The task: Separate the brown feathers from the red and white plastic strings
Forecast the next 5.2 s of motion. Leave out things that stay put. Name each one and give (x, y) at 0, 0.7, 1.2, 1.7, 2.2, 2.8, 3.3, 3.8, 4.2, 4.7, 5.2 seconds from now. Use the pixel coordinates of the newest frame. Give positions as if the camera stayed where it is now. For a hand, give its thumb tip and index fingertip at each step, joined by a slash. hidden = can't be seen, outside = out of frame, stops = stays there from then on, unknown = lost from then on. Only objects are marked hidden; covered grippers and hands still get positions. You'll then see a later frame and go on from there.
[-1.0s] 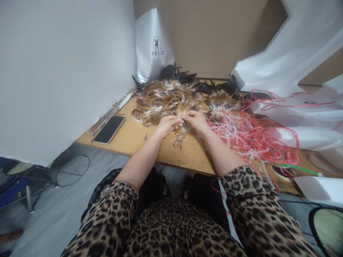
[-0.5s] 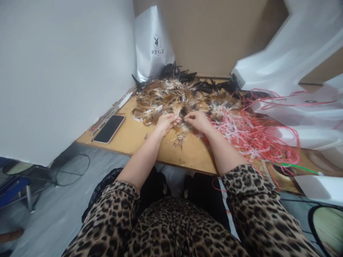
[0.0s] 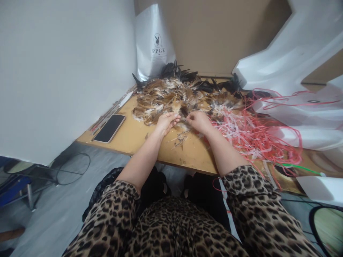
right hand: (188, 120)/(187, 122) (185, 113)/(188, 116) (186, 115)/(188, 116) (183, 118)/(185, 119) (183, 115)/(186, 117) (182, 114)/(184, 115) (182, 113)/(184, 117) stops

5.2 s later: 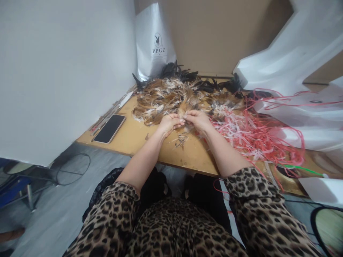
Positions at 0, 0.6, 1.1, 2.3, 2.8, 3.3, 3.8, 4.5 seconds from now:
small bunch of brown feathers: (182, 112) (181, 110) (174, 109) (182, 110) (174, 107) (173, 106) (173, 106) (178, 112)
left hand: (184, 121)/(182, 119) (184, 120)/(183, 120) (178, 115)/(177, 116) (184, 120)/(183, 120) (178, 114)/(178, 115) (178, 114)/(178, 115) (178, 114)/(178, 115) (182, 118)/(182, 118)
right hand: (183, 116)/(185, 118) (183, 115)/(184, 116) (185, 123)/(184, 124) (183, 116)/(184, 117) (187, 122)/(185, 122) (186, 124)/(185, 125) (189, 125)/(187, 126) (183, 115)/(184, 116)

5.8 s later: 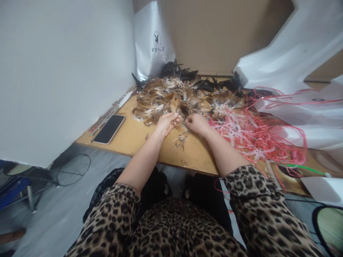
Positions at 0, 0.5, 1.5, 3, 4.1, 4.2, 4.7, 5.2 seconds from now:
right hand: (187, 123)/(187, 124) (187, 113)/(187, 115) (180, 116)/(181, 117) (190, 112)/(191, 113) (182, 114)/(183, 115) stops

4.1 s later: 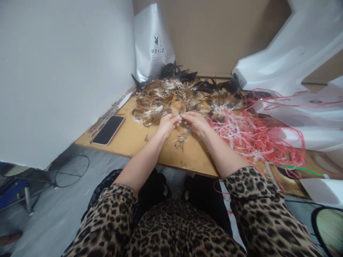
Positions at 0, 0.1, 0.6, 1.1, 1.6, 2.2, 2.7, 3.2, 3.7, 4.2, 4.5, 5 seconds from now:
small bunch of brown feathers: (176, 109) (176, 109) (176, 108) (177, 110) (176, 109) (176, 108) (178, 109) (182, 110) (182, 110) (184, 110) (181, 110) (174, 109)
left hand: (181, 116)/(178, 118) (182, 116)/(179, 118) (180, 116)/(179, 117) (180, 117)/(179, 117) (182, 116)/(178, 118) (180, 116)/(180, 117) (182, 118)/(181, 119) (185, 121)/(184, 123) (184, 121)/(184, 122) (185, 121)/(186, 124) (183, 119)/(183, 122) (180, 115)/(180, 116)
right hand: (182, 116)/(183, 117) (182, 116)/(184, 117) (181, 114)/(185, 117) (180, 116)/(183, 116) (181, 115)/(184, 118) (182, 116)/(184, 117) (183, 116)/(184, 116) (183, 116)/(186, 118) (181, 117)/(183, 119) (182, 116)/(186, 120) (184, 118)/(185, 119) (189, 130)/(187, 130)

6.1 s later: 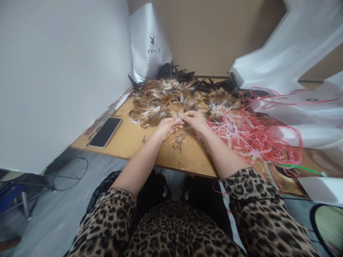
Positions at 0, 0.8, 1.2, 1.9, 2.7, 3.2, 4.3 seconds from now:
right hand: (181, 117)/(182, 118) (192, 126)/(191, 127) (191, 127)/(190, 128) (181, 117)/(181, 118) (181, 118)/(181, 119) (181, 117)/(182, 117) (181, 116)/(184, 117)

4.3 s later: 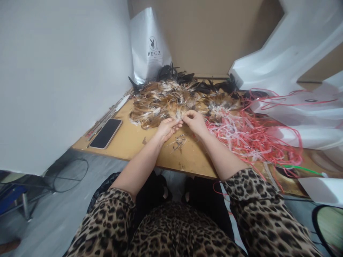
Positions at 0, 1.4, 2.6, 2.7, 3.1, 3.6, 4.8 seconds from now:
thin rubber band: hidden hidden (181, 136) (181, 136) (182, 130) (182, 126) (181, 125)
right hand: (181, 117)/(184, 118) (181, 119)/(183, 119) (186, 138)/(183, 137) (187, 137)/(184, 137) (186, 131)/(184, 131) (183, 131)/(184, 129) (182, 130)/(182, 131)

